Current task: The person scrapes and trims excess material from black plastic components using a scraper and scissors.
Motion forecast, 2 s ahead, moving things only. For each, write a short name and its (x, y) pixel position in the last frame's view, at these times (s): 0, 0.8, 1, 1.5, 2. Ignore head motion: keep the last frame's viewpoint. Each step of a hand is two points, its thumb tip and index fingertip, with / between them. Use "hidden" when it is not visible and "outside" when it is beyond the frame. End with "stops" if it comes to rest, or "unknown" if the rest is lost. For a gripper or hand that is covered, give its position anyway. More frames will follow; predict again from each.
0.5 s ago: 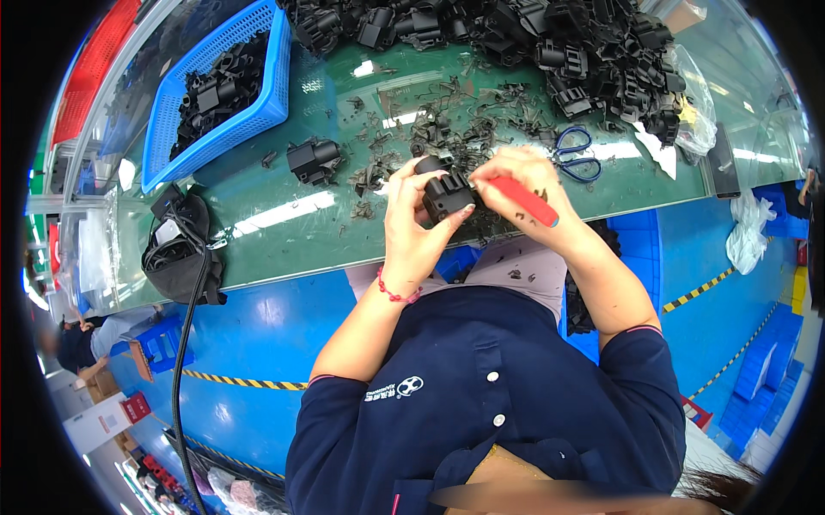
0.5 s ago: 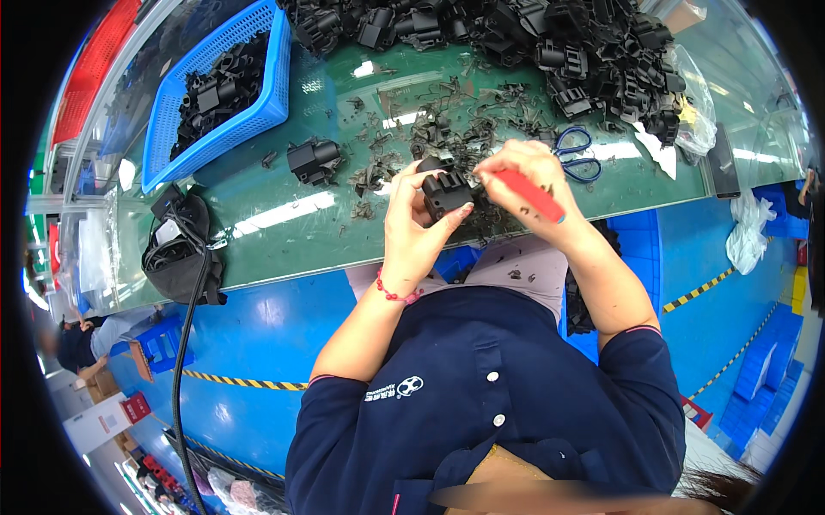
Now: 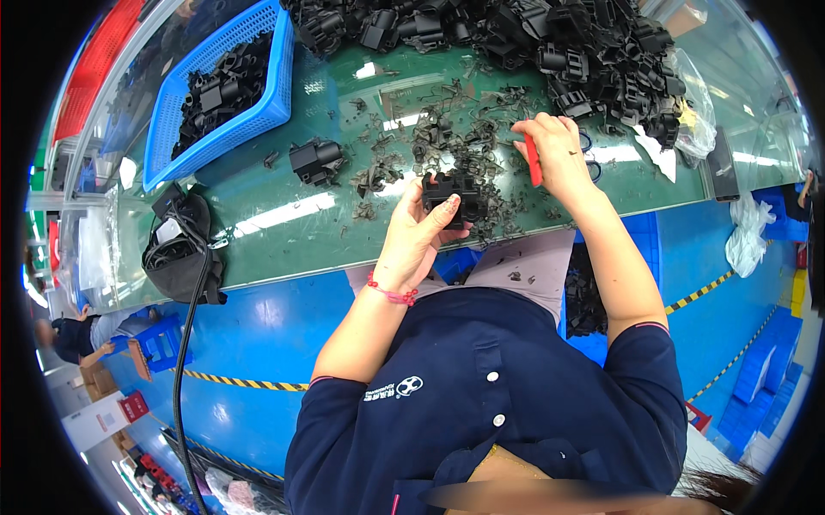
black plastic component: (449, 201) (440, 197) (440, 192) (437, 182) (441, 182)
red scraper knife: (532, 158) (520, 142) stops
blue-handled scissors: (589, 157) (575, 163) (570, 161) (500, 195) (501, 197)
left hand: (454, 199)/(444, 182) (401, 180)/(437, 162) (402, 184)/(431, 160) (402, 181)/(421, 153) (410, 182)/(426, 155)
right hand: (526, 146)/(518, 131) (593, 170)/(581, 153) (579, 179)/(572, 152) (513, 212)/(511, 181) (513, 213)/(511, 185)

